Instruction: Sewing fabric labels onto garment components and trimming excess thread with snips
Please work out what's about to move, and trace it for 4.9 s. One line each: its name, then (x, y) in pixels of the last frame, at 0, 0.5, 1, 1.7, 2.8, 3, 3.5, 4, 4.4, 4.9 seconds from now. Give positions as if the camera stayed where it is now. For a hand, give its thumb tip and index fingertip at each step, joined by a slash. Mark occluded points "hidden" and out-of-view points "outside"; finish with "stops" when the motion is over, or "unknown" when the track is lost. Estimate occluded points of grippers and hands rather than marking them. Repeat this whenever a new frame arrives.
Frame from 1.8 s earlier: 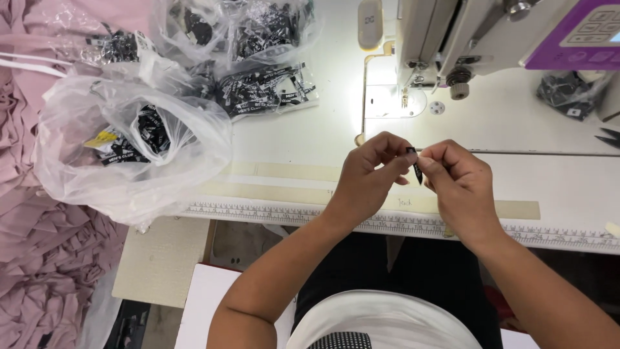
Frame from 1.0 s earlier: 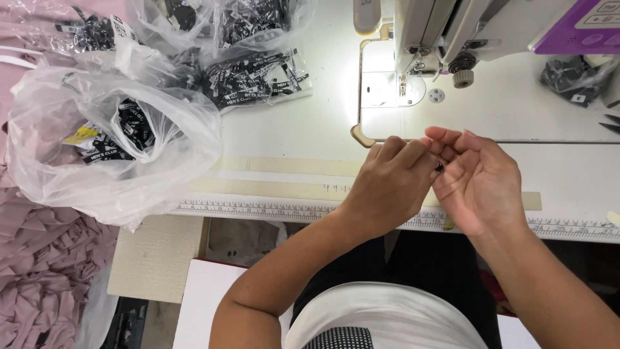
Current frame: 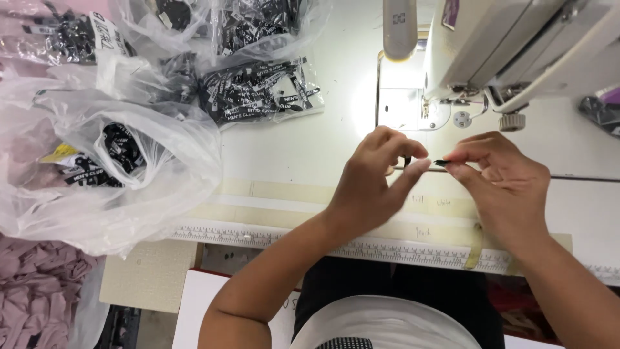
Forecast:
black MEN'S CLUB label strip: (407, 161) hidden hidden hidden (405, 126) (399, 154) (404, 147) stops
small black M size tag: (442, 163) (416, 139) (403, 115) (406, 122) (423, 137) (425, 143) (423, 141) (426, 141) (428, 142) (419, 149)
left hand: (427, 165)/(425, 161) (410, 141)/(404, 149) (395, 118)/(390, 127) (397, 125)/(395, 134) (422, 139)/(419, 126) (419, 138)/(412, 142) (413, 128)/(416, 140) (408, 133)/(417, 129) (408, 137)/(412, 121) (413, 125)/(409, 131)
right hand: (448, 164)/(450, 160) (446, 140)/(443, 130) (431, 116)/(440, 112) (464, 127)/(476, 138) (430, 145)/(431, 150) (431, 148)/(429, 151) (434, 143)/(434, 150) (433, 143)/(434, 144) (437, 142)/(440, 141) (427, 150)/(427, 153)

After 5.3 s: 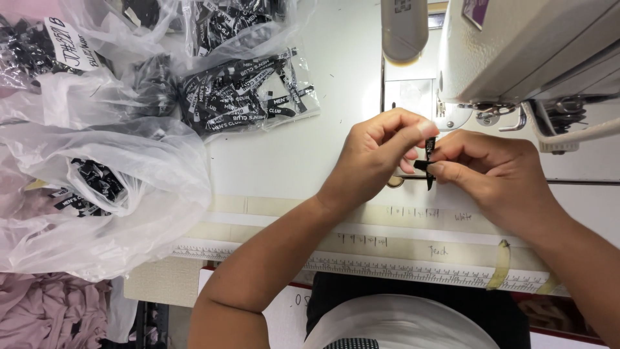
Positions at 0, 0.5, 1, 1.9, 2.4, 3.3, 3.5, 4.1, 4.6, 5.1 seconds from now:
black MEN'S CLUB label strip: (429, 157) (433, 164) (432, 164) (432, 139) (435, 144) (435, 149) (436, 147) (440, 152) (434, 147) (431, 136)
small black M size tag: (422, 166) (433, 173) (435, 165) (440, 150) (444, 147) (441, 153) (441, 152) (441, 152) (441, 152) (435, 143)
left hand: (427, 127)/(435, 139) (424, 140)/(426, 126) (420, 164)/(420, 163) (430, 150)/(429, 144) (431, 152)/(433, 144) (430, 148)/(426, 156) (430, 147)/(427, 155) (434, 153)/(430, 162) (429, 149)/(425, 155) (420, 144)/(416, 151)
right hand: (433, 166)/(437, 174) (444, 172)/(445, 176) (450, 168)/(453, 174) (449, 150)/(451, 160) (450, 147)/(453, 156) (445, 149)/(448, 166) (446, 150)/(450, 164) (443, 153)/(450, 168) (447, 148)/(450, 162) (463, 148)/(459, 145)

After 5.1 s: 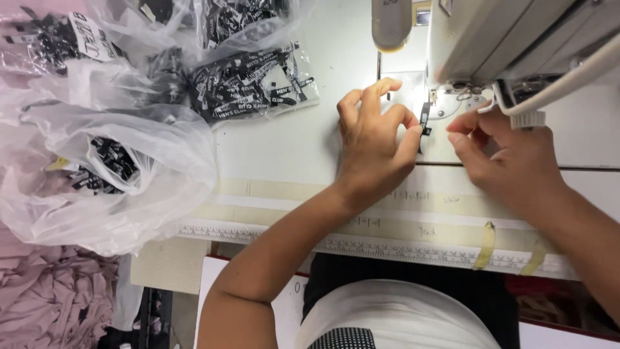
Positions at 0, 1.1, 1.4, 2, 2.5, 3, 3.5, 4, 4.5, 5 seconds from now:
black MEN'S CLUB label strip: (423, 124) (428, 113) (429, 108) (428, 114) (430, 111) (426, 115) (427, 116) (428, 116) hidden hidden
left hand: (413, 132)/(410, 139) (411, 123)/(417, 114) (412, 123)/(422, 107) (413, 123)/(420, 114) (416, 127)/(423, 111) (414, 127)/(421, 112) (414, 129)/(421, 112) (415, 125)/(423, 112) (412, 128)/(425, 110) (410, 124)/(418, 108)
right hand: (456, 138)/(452, 135) (463, 144)/(440, 122) (461, 146)/(436, 119) (463, 147)/(445, 126) (473, 125)/(480, 140) (473, 126)/(466, 118) (476, 128)/(484, 150) (466, 127)/(450, 115) (465, 135)/(479, 140) (474, 133)/(487, 138)

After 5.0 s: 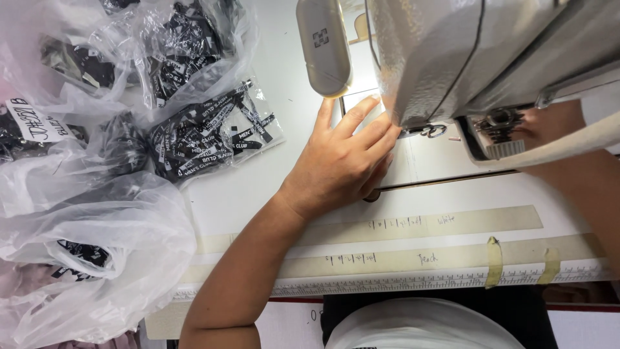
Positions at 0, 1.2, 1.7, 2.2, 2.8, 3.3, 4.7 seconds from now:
black MEN'S CLUB label strip: hidden hidden (374, 218) (370, 152) (368, 153) (367, 159) (353, 160)
small black M size tag: hidden hidden (384, 228) (370, 162) (365, 162) (366, 167) (351, 169)
left hand: (386, 149)/(391, 130) (373, 152)/(377, 163) (336, 230)/(347, 223) (353, 157)/(358, 170) (354, 155)/(352, 165) (349, 164)/(346, 174) (342, 164)/(340, 172)
right hand: (459, 140)/(473, 143) (449, 166)/(442, 157) (392, 201)/(382, 197) (387, 145)/(387, 157) (376, 159)/(376, 162) (387, 160)/(381, 159) (374, 167)/(378, 155)

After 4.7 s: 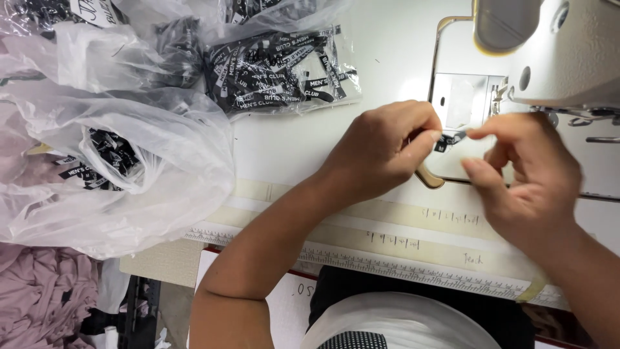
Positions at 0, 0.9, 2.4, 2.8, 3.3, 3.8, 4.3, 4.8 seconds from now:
black MEN'S CLUB label strip: (447, 139) (448, 144) outside (488, 348) (494, 343) (502, 279) (458, 152) (467, 138)
small black M size tag: (440, 147) (445, 155) outside outside outside (486, 284) (464, 157) (474, 142)
left hand: (432, 140)/(426, 147) (438, 144)/(439, 155) outside (474, 346)/(490, 348) outside (481, 295)/(478, 301) (454, 170)/(449, 174) (452, 137)/(457, 148)
right hand: (450, 155)/(457, 144) (454, 146)/(456, 155) (506, 339)/outside (509, 345)/outside (515, 339)/(508, 324) (501, 264)/(505, 279) (471, 153)/(472, 166) (484, 137)/(486, 152)

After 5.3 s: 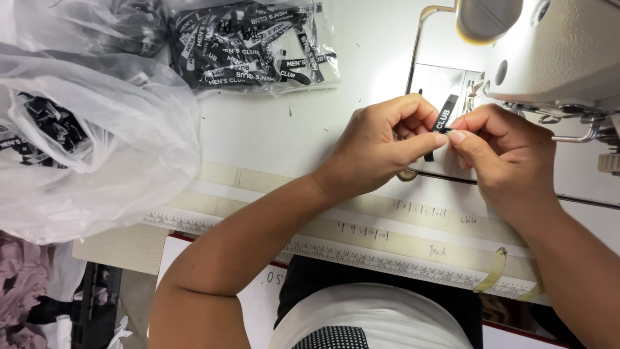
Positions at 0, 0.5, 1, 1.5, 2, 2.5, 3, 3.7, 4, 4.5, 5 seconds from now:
black MEN'S CLUB label strip: (441, 126) (441, 123) (441, 128) (434, 130) (432, 124) (420, 122) (403, 111) (407, 99) (398, 90) (436, 189) (448, 264)
small black M size tag: (447, 132) (445, 133) (445, 136) (436, 141) (433, 135) (415, 130) (398, 119) (404, 108) (392, 100) (420, 208) (429, 280)
left hand: (443, 136)/(426, 140) (434, 134)/(424, 142) (434, 140)/(419, 150) (415, 142)/(404, 150) (418, 131)/(410, 139) (400, 115)/(401, 127) (382, 104)/(383, 112) (383, 93)/(392, 98) (375, 84)/(381, 94) (377, 183)/(403, 181) (381, 253)/(402, 266)
right hand: (453, 131)/(456, 145) (454, 129)/(453, 144) (454, 129)/(454, 147) (457, 132)/(448, 138) (451, 133)/(450, 146) (445, 135)/(447, 148) (421, 148)/(419, 123) (426, 145)/(426, 116) (433, 136)/(430, 112) (434, 136)/(433, 118) (432, 142)/(427, 130)

